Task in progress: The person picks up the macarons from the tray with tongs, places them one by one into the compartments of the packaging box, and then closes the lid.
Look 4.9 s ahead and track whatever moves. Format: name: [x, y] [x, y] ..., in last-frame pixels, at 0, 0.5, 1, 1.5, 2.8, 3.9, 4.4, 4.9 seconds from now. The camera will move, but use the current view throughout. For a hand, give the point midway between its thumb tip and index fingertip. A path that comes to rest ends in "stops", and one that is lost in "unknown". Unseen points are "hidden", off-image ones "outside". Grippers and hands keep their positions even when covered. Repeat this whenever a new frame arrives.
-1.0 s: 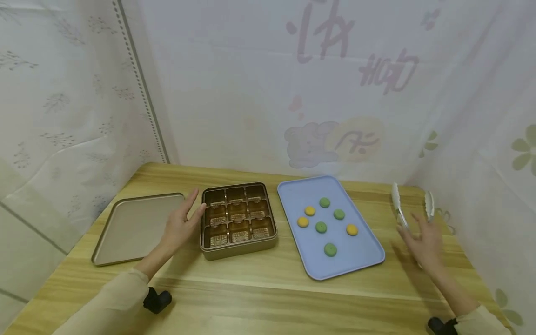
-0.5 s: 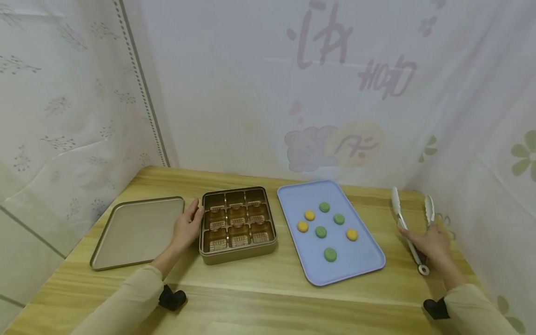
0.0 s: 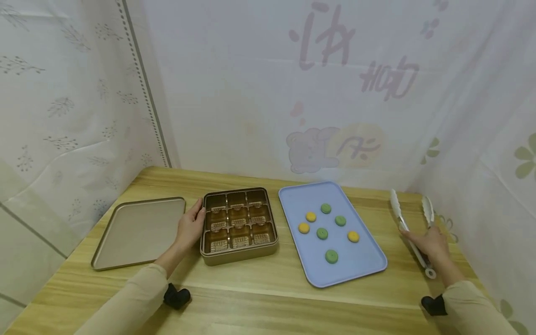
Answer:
metal tongs with white tips: [417, 231] [420, 225] [380, 248] [368, 264] [340, 247] [294, 232] [297, 235] [325, 239]
green macaron: [332, 256] [332, 256] [332, 256] [332, 256] [308, 235] [263, 227] [264, 238] [264, 238]
right hand: [412, 232] [418, 234] [387, 259] [377, 275] [347, 257] [298, 238] [300, 239] [330, 247]

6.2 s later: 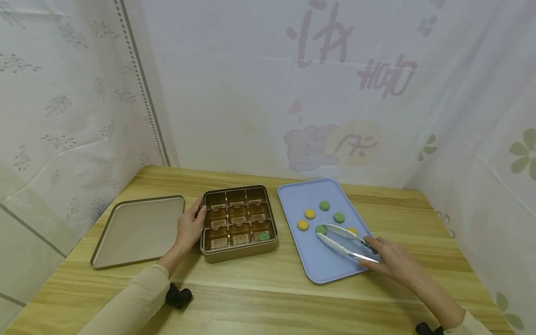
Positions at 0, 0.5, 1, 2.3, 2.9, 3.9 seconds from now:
metal tongs with white tips: [352, 246] [352, 246] [339, 238] [273, 234] [274, 234] [288, 230]
green macaron: [321, 230] [320, 230] [308, 222] [240, 231] [241, 231] [241, 241]
right hand: [356, 253] [355, 253] [343, 245] [277, 239] [277, 239] [293, 237]

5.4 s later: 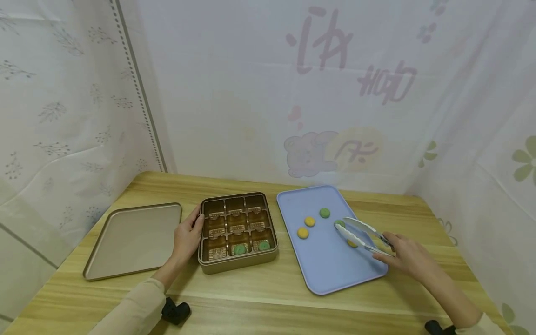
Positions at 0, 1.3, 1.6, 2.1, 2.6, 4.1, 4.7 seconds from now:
metal tongs with white tips: [368, 239] [366, 238] [365, 238] [371, 240] [372, 242] [297, 221] [289, 223]
green macaron: [340, 225] [342, 225] [343, 226] [345, 229] [344, 230] [270, 210] [261, 214]
right hand: [373, 251] [370, 249] [370, 250] [376, 253] [378, 257] [303, 233] [293, 233]

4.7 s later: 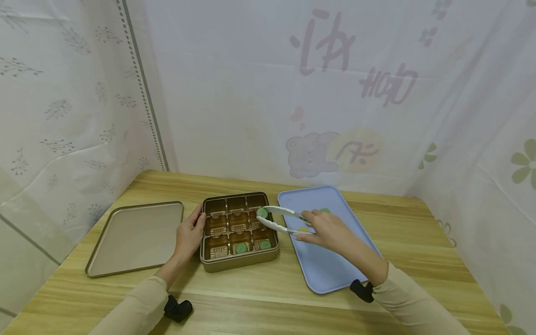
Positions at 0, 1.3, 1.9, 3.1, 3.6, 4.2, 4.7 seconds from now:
metal tongs with white tips: [290, 222] [293, 223] [331, 216] [349, 226] stops
green macaron: [262, 213] [259, 225] stops
right hand: [294, 232] [296, 234] [333, 229] [353, 238] stops

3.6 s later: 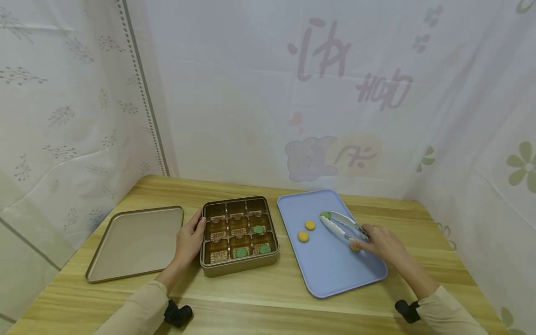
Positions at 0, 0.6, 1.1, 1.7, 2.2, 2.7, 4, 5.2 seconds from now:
metal tongs with white tips: [348, 229] [348, 229] [348, 227] [317, 224] [281, 229] [272, 231] [281, 231] [382, 261]
green macaron: [326, 216] [327, 214] [326, 211] [289, 208] [250, 217] [240, 221] [240, 231] [240, 231]
right hand: [351, 242] [352, 240] [354, 241] [322, 237] [284, 238] [273, 239] [283, 240] [384, 274]

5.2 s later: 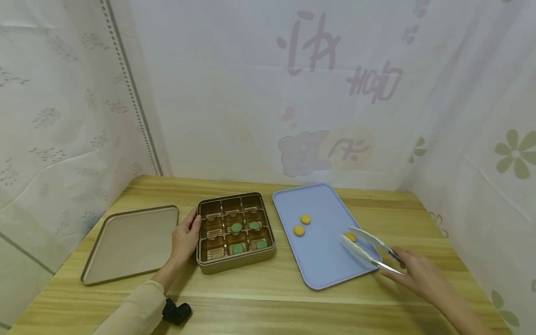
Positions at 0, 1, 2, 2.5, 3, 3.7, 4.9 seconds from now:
metal tongs with white tips: [377, 252] [379, 254] [377, 251] [355, 239] [310, 217] [280, 208] [285, 209]
yellow macaron: [350, 238] [350, 237] [348, 234] [327, 223] [281, 204] [253, 200] [251, 209]
right hand: [379, 265] [384, 269] [381, 265] [360, 251] [313, 228] [282, 217] [286, 219]

